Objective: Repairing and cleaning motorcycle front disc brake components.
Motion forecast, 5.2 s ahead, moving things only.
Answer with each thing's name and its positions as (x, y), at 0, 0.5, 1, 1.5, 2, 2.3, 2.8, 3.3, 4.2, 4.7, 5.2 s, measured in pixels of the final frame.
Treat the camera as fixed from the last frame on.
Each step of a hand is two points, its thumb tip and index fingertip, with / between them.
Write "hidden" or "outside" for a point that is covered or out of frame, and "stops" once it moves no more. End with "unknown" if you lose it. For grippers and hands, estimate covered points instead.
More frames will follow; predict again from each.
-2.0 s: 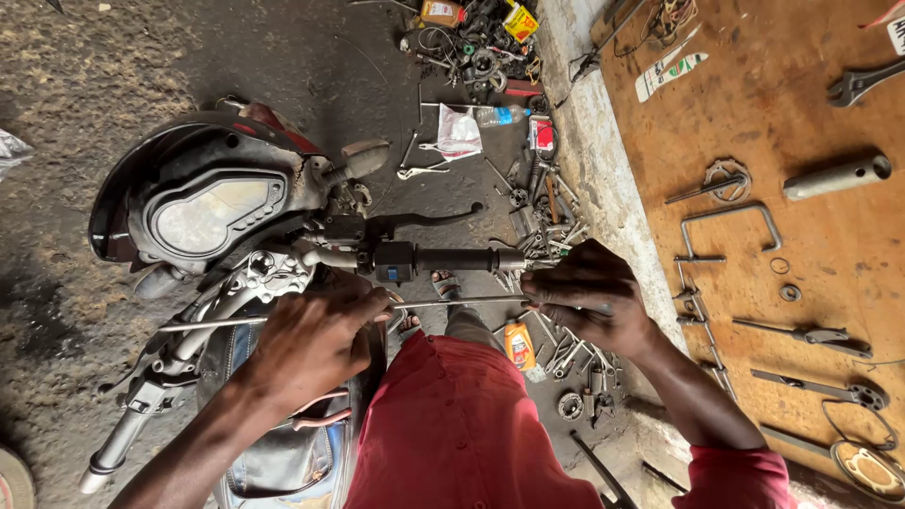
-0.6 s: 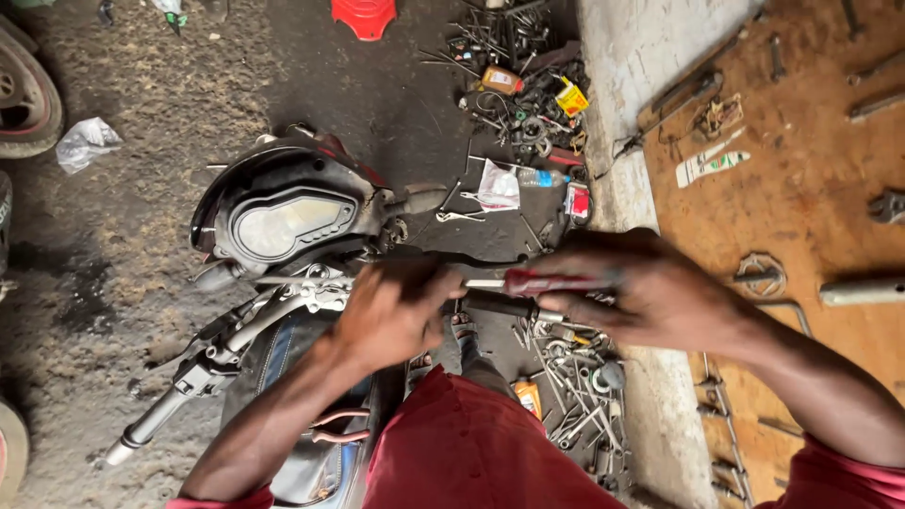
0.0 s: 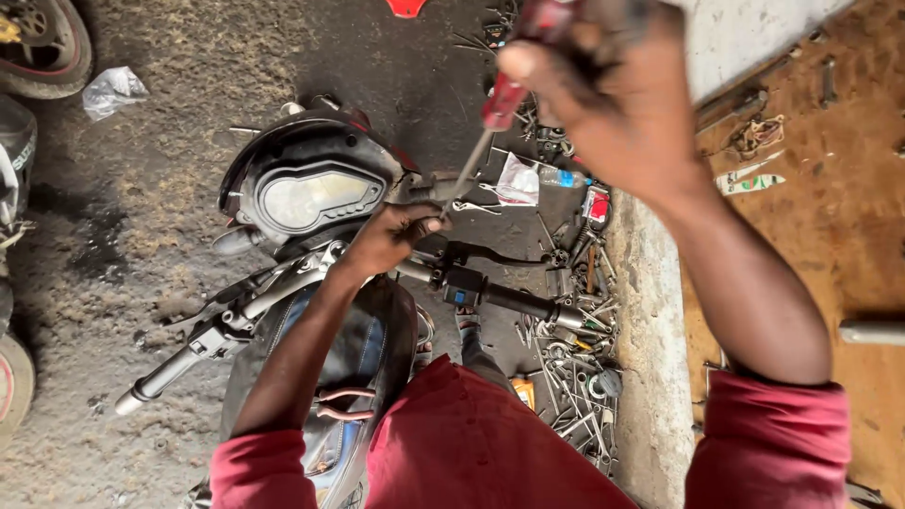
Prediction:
long red-handled screwdriver: (488, 134) (447, 129) (435, 143) (387, 166) (395, 179) (418, 194) (482, 232) (511, 264) (434, 259) (500, 265) (511, 248)
motorcycle handlebar and steering assembly: (334, 260) (334, 260) (334, 260) (347, 271) (347, 270) (345, 268) (347, 266) (343, 269) (346, 266) (355, 265) (355, 265)
left hand: (438, 228)/(448, 224) (429, 226)/(439, 229) (435, 229)/(446, 230) (467, 270)/(440, 238) (471, 290)/(448, 253) (473, 306)/(457, 270) (471, 324)/(459, 285) (469, 327)/(459, 288) (467, 312)/(460, 280) (468, 290)/(512, 269) (484, 270)/(494, 249)
right hand: (517, 45)/(532, 45) (440, 56)/(451, 24) (391, 26)/(385, 17) (437, 48)/(419, 41) (443, 90)/(455, 89) (489, 151)/(490, 119) (599, 210)/(588, 214) (641, 279)/(619, 268) (524, 250)/(515, 249) (546, 285)/(533, 255) (513, 274)/(510, 195)

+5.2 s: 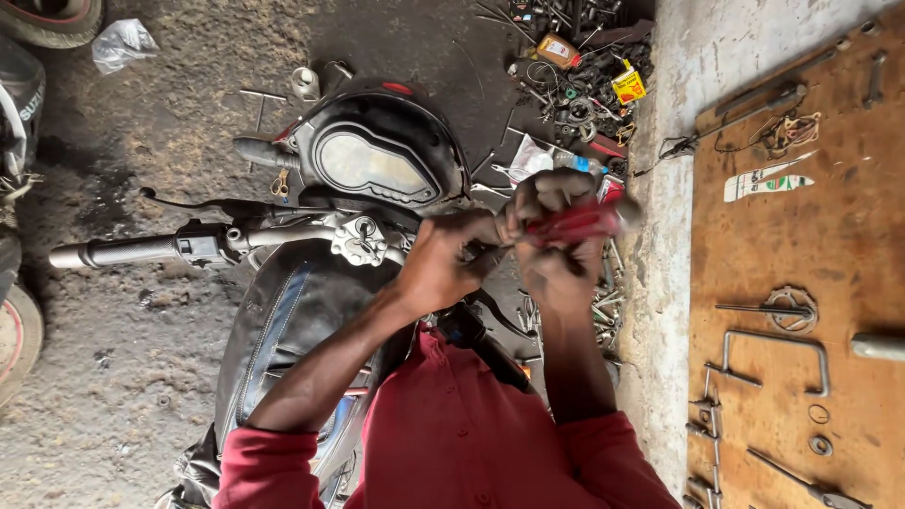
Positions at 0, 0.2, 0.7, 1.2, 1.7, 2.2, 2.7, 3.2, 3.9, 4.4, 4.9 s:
long red-handled screwdriver: (530, 233) (531, 225) (511, 235) (491, 240) (490, 241) (492, 250) (503, 236) (493, 227) (497, 228) (521, 223) (521, 238)
black brake reservoir cap: hidden hidden hidden hidden hidden hidden hidden (452, 280) (452, 280) (449, 278) (406, 284)
left hand: (496, 255)/(508, 234) (497, 260)/(506, 229) (468, 264)/(486, 252) (480, 265)/(483, 243) (463, 265)/(469, 236) (464, 272)/(479, 243) (473, 268)/(491, 233) (471, 298)/(447, 263) (464, 296)/(448, 264) (464, 296)/(450, 260) (431, 299)/(413, 264)
right hand: (538, 259)/(540, 177) (554, 239)/(547, 202) (543, 247)/(528, 222) (489, 248)/(488, 240) (466, 274)/(475, 250) (473, 267)/(478, 250) (481, 245)/(480, 232) (490, 242)/(473, 244) (494, 240)/(478, 251) (516, 246)/(494, 243) (510, 264)/(498, 256)

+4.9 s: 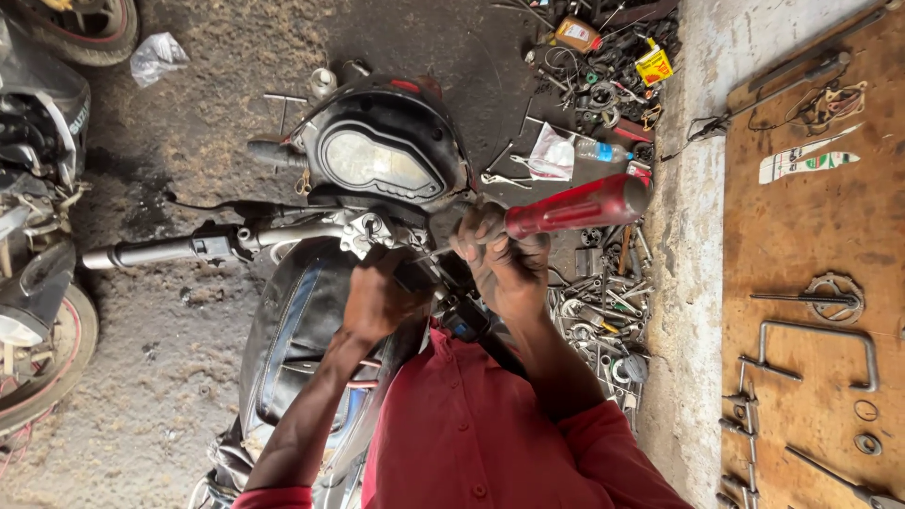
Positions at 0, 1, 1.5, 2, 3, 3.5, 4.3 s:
long red-handled screwdriver: (512, 222) (598, 223) (624, 232) (730, 290) (740, 267) (744, 257) (735, 255)
black brake reservoir cap: (412, 276) (329, 342) stops
motorcycle handlebar and steering assembly: (366, 233) (366, 233) (366, 233) (368, 249) stops
left hand: (435, 290)/(417, 256) (348, 348)/(321, 323) (349, 339)/(309, 323) (512, 369)/(519, 356) (511, 342)/(523, 314) stops
right hand: (502, 248)/(489, 241) (585, 255)/(589, 229) (615, 253)/(607, 236) (707, 311)/(715, 290) (749, 280)/(731, 270) (753, 266)/(734, 261) (743, 261)/(727, 256)

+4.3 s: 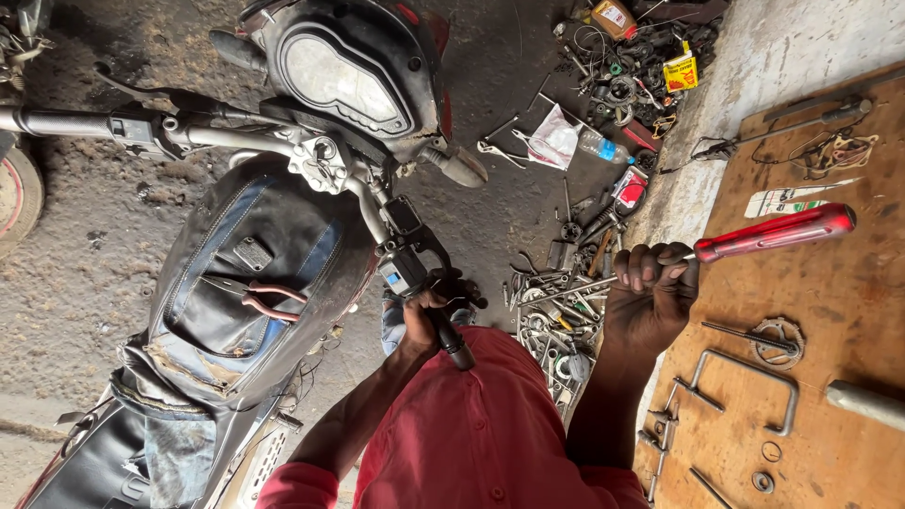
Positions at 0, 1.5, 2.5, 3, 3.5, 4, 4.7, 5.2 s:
long red-handled screwdriver: (676, 260) (677, 238) (559, 212) (516, 204) (529, 203) (464, 214) (418, 171) (471, 152)
left hand: (436, 300)/(461, 272) (429, 297)/(434, 302) (425, 300)/(437, 304) (436, 295)/(442, 289) (430, 296)/(439, 297) (432, 295)/(440, 295) (434, 299)/(448, 294) (440, 299)/(457, 300)
right hand: (681, 268)/(668, 260) (671, 263)/(659, 257) (547, 226)/(553, 211) (501, 214)/(504, 205) (512, 216)/(510, 209) (467, 215)/(452, 214) (450, 191)/(441, 190) (533, 161)/(550, 149)

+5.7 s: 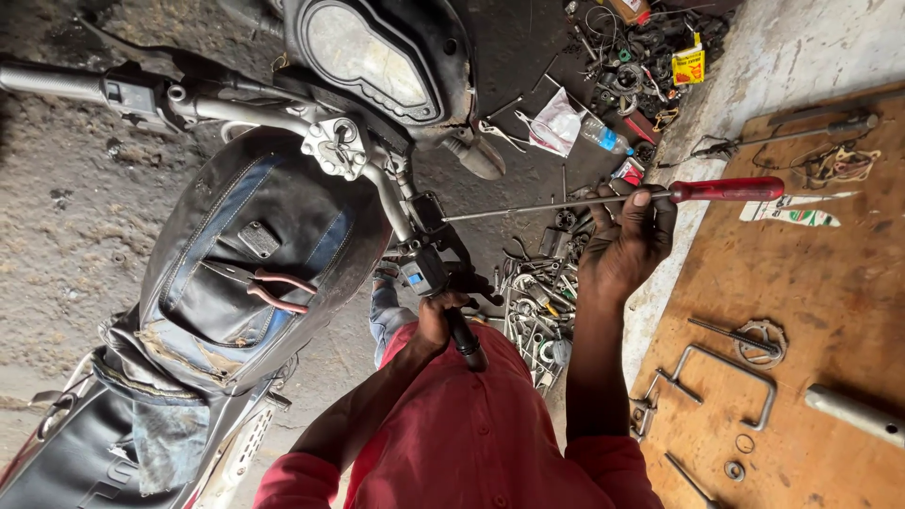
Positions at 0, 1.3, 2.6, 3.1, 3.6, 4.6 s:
long red-handled screwdriver: (615, 199) (587, 247) (545, 195) stops
motorcycle handlebar and steering assembly: (337, 146) (355, 148) (366, 138) (350, 129) (359, 154) (359, 154)
left hand: (448, 298)/(464, 300) (430, 293)/(443, 298) (499, 202)/(504, 183) (481, 206)/(488, 200) (419, 257)/(425, 259) (353, 220)/(324, 218)
right hand: (643, 195)/(646, 190) (596, 262)/(588, 260) (530, 294)/(527, 294) (528, 290)/(526, 291) (521, 285)/(516, 287) (523, 309)/(516, 310)

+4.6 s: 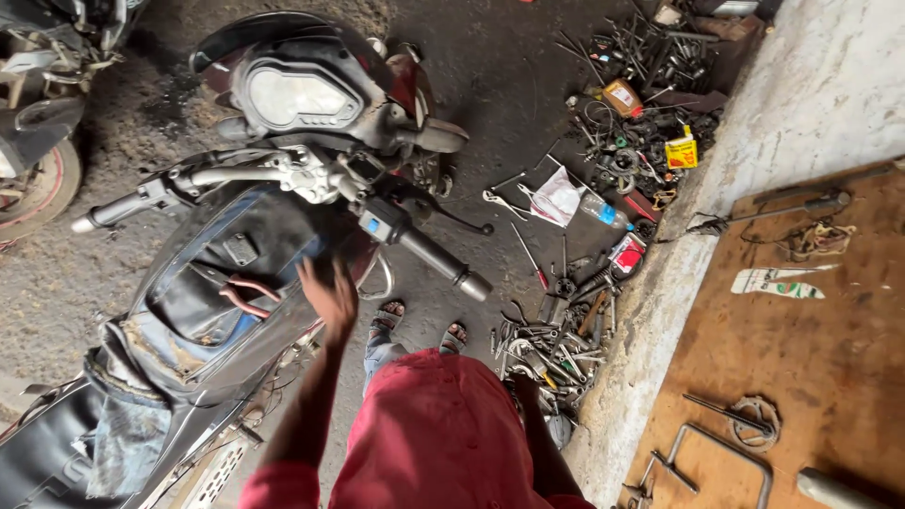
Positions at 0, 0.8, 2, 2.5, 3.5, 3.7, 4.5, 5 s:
left hand: (338, 257)/(313, 252) (374, 359)/(374, 361) (435, 353)/(437, 356) (477, 361)/(481, 359) (494, 337)/(496, 337) (495, 334)/(497, 334) (493, 333)/(495, 333) (484, 320)/(483, 321)
right hand: (512, 373)/(505, 374) (526, 372)/(524, 376) (549, 250)/(550, 254) (543, 224)/(547, 231) (535, 209)/(537, 215) (540, 207)/(542, 211) (539, 203)/(541, 208) (531, 207)/(536, 213)

